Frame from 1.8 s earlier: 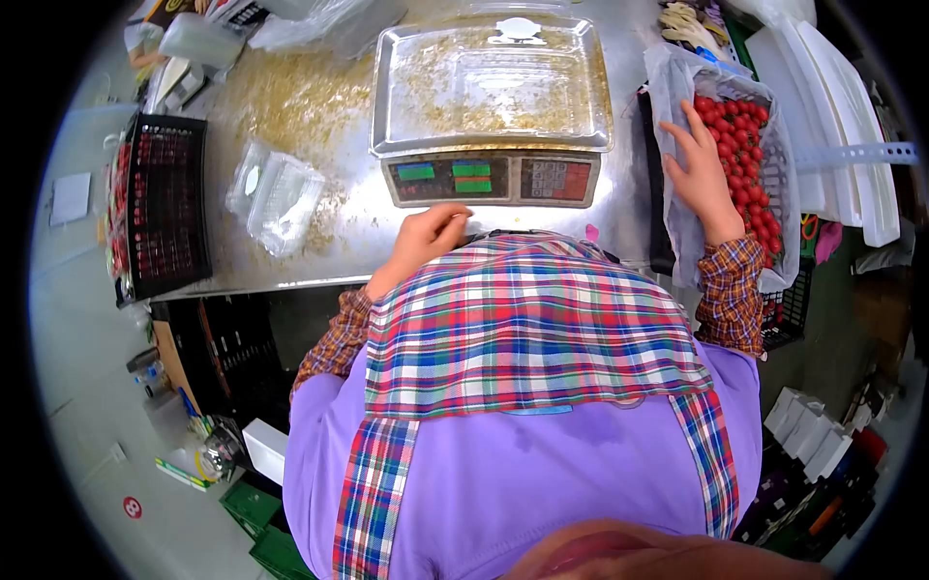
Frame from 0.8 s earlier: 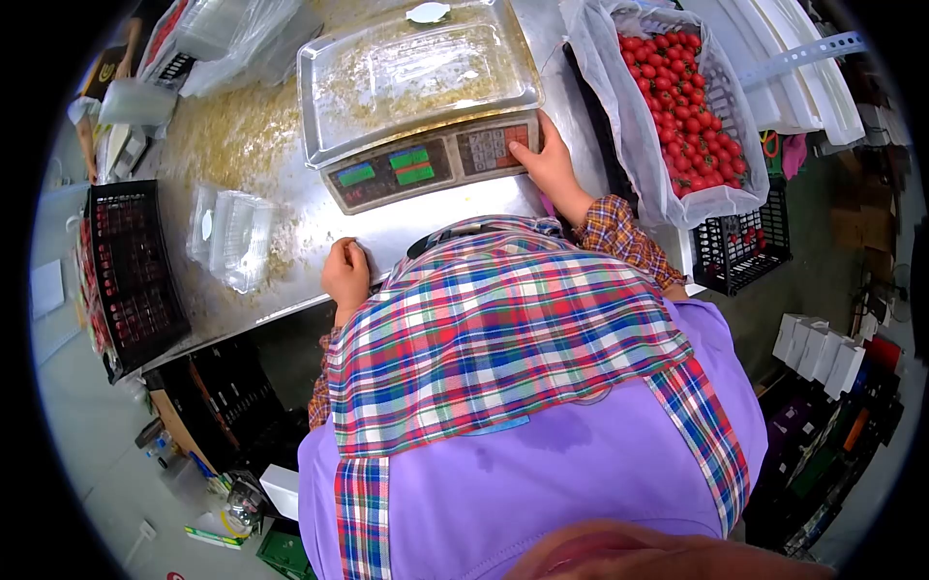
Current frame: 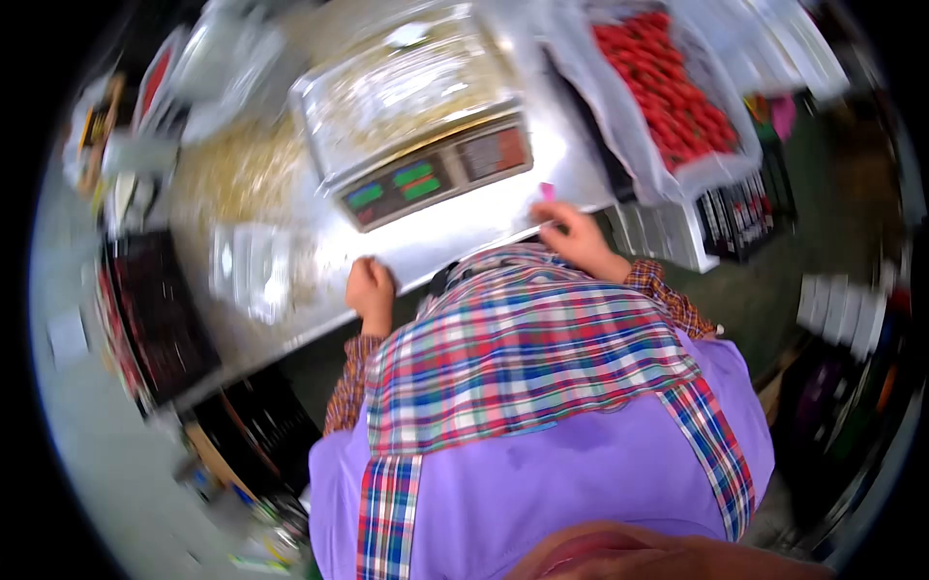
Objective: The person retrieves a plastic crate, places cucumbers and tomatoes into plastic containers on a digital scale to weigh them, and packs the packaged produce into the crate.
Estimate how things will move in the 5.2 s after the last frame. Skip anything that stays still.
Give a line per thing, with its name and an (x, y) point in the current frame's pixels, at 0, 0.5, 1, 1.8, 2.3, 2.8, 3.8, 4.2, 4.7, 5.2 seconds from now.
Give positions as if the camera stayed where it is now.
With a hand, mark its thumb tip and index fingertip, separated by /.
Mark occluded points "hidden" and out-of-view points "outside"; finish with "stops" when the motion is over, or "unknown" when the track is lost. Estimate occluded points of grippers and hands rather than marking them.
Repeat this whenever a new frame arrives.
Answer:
left hand: (374, 264)/(371, 261) (391, 239)/(388, 234) (541, 274)/(542, 263) (768, 321)/(762, 317) (815, 250)/(810, 244) (849, 210)/(842, 207) (822, 49)/(818, 49) (793, 2)/(789, 3) outside outside
right hand: (542, 231)/(536, 209) (563, 318)/(556, 312) (639, 366)/(633, 355) (754, 352)/(750, 345) (822, 293)/(815, 293) (844, 235)/(841, 232) (838, 101)/(835, 102) unknown

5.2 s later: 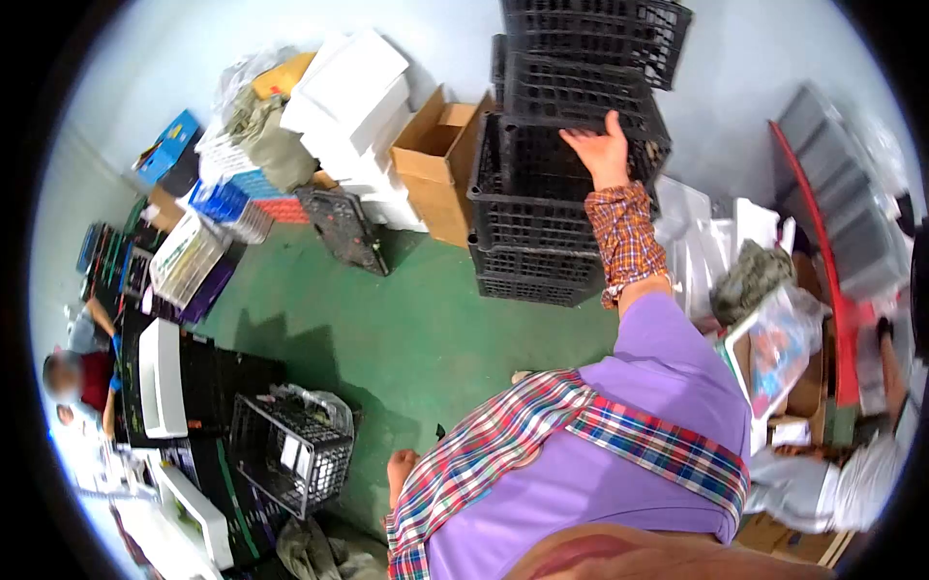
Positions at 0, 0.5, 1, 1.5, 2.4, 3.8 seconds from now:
open black plastic crate: (578, 109) (579, 104) (573, 83) (472, 356) outside hidden
left hand: (412, 450)/(412, 450) (480, 465)/(480, 468) (589, 521)/(585, 520) (634, 572)/(635, 567) outside unknown
right hand: (610, 112)/(592, 112) (613, 81)/(614, 68) (740, 224)/(804, 204) outside unknown

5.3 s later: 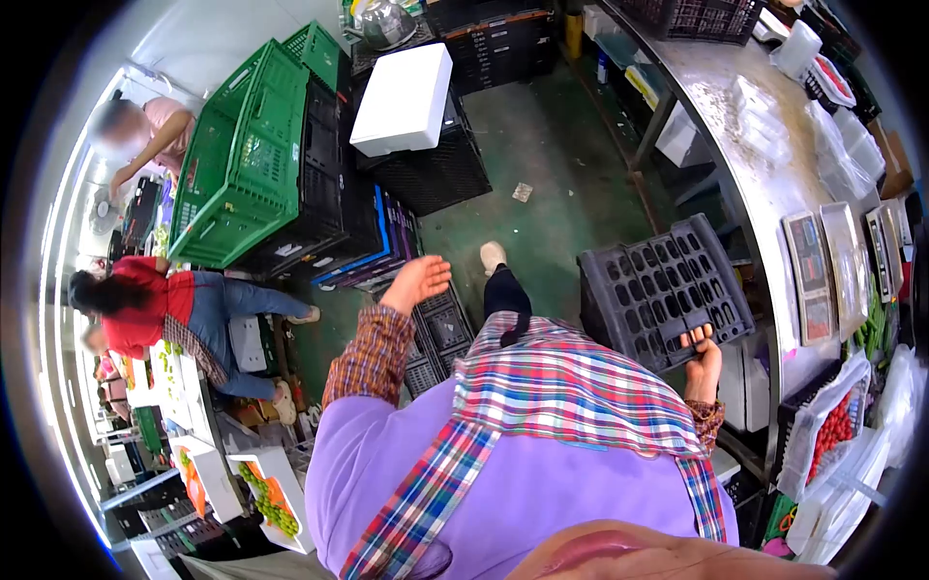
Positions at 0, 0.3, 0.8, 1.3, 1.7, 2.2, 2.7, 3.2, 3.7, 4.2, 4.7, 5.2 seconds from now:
open black plastic crate: (663, 297) (660, 250) (676, 270) (633, 380) (594, 474) (566, 486) (554, 486) (563, 476) (582, 418) (578, 324) (573, 292) (574, 279)
white foam box: (402, 99) (403, 90) (426, 65) (690, 160) (781, 452) (765, 553) (747, 536) stops
closed black crate with zip ties and stickers: (433, 162) (433, 162) (433, 162) (433, 162) (433, 162) (433, 162) (433, 162) (433, 162) (433, 162) (433, 162) (423, 113) (434, 99)
left hand: (434, 257)/(442, 261) (405, 141)/(405, 158) (454, 94)/(460, 101) (610, 132)/(613, 137) (756, 356)/(749, 361) (782, 516)/(773, 511) (747, 468)/(750, 467) (594, 216)/(595, 215) (489, 249)/(487, 251) (418, 148)/(421, 153) (426, 108)/(412, 109) (446, 99)/(432, 100)
right hand: (697, 347)/(703, 319) (684, 289)/(691, 269) (659, 312)/(672, 310) (607, 407)/(615, 408) (553, 475)/(557, 482) (525, 474)/(524, 481) (519, 476)/(516, 481) (524, 483)/(528, 490) (552, 458)/(562, 460) (561, 379)/(574, 377) (540, 330)/(554, 334) (536, 313)/(550, 317)

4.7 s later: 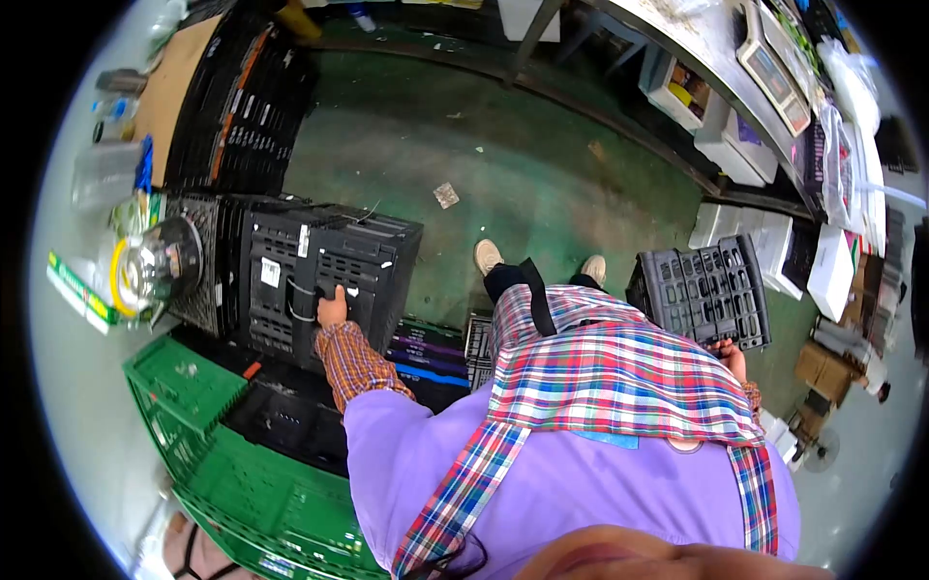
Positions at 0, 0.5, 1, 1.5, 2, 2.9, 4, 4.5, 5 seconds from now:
open black plastic crate: (700, 297) (697, 285) (712, 276) (744, 288) (746, 286) (799, 248) (579, 80) (602, 72) (613, 79)
closed black crate with zip ties and stickers: (327, 283) (326, 265) (415, 175) (541, 93) (572, 108) (641, 153) stops
left hand: (340, 286)/(323, 300) (351, 257)/(331, 271) (442, 153)/(417, 164) (573, 82)/(551, 83) (604, 98)/(588, 103) (637, 188)/(627, 189) (494, 199)/(496, 191) (448, 163)/(456, 163) (632, 134)/(592, 100)
right hand: (722, 350)/(728, 342) (713, 347)/(718, 337) (720, 334)/(724, 326) (743, 346)/(746, 341) (746, 341)/(748, 337) (853, 233)/(853, 246) (555, 246)/(543, 217) (594, 224)/(588, 170) (781, 261)/(782, 243)

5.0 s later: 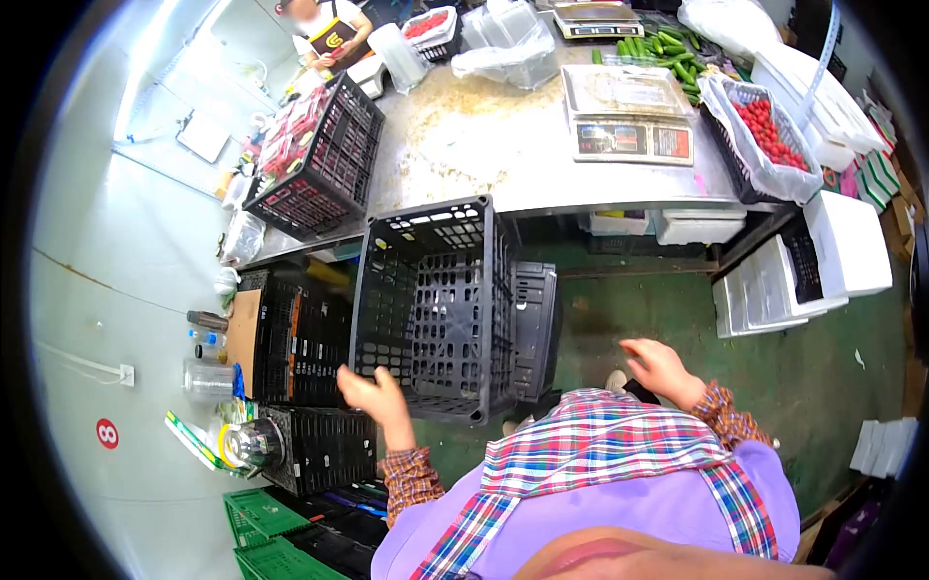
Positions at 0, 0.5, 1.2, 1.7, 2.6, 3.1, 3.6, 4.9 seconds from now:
open black plastic crate: (433, 309) (442, 305) (427, 219) stops
pair of green cucumbers: hidden hidden hidden hidden (681, 64) (681, 64) (681, 70) (657, 82)
left hand: (384, 367)/(351, 366) (509, 303)/(480, 289) (511, 144)/(501, 138) (508, 129)/(499, 133) (618, 36)/(615, 35) (688, 54)/(674, 56) (690, 70)/(681, 72) (656, 87)/(650, 67)
right hand: (629, 365)/(623, 347) (692, 358)/(685, 347) (653, 201)/(647, 196) (687, 146)/(683, 140) (760, 138)/(759, 133) (758, 117)/(756, 116) (759, 112)/(755, 110) (757, 132)/(752, 120)

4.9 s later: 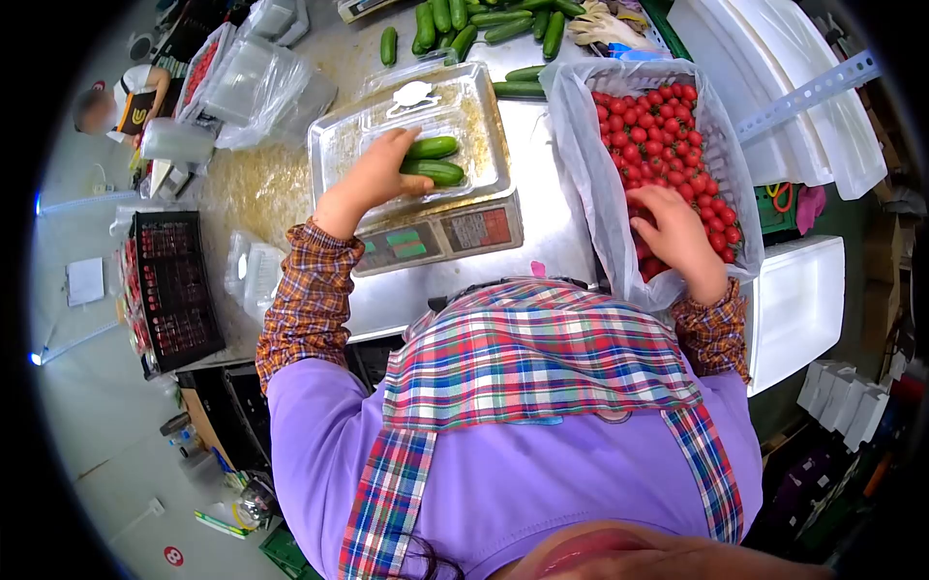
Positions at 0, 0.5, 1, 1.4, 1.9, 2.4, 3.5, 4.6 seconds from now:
pair of green cucumbers: (431, 159) (422, 173) (422, 173) (422, 173) (427, 161) (430, 158) (422, 169) (434, 193)
handful of cherry tomatoes: hidden hidden hidden (647, 233) (650, 240) (670, 190) (431, 169) (447, 215)
clear plastic clamshell container: (424, 148) (424, 148) (424, 148) (424, 148) (424, 148) (424, 148) (424, 148) (446, 163)
left hand: (428, 178)/(418, 125) (280, 233)/(269, 221) (356, 275)/(351, 261) (400, 254)/(396, 241) (432, 192)/(418, 147) (437, 185)/(421, 144) (403, 189)/(400, 160) (406, 167)/(394, 165)
right hand: (641, 221)/(636, 193) (639, 232)/(632, 198) (634, 238)/(631, 210) (642, 251)/(639, 224) (640, 261)/(637, 240) (672, 166)/(653, 166) (440, 151)/(418, 138) (428, 166)/(430, 156)

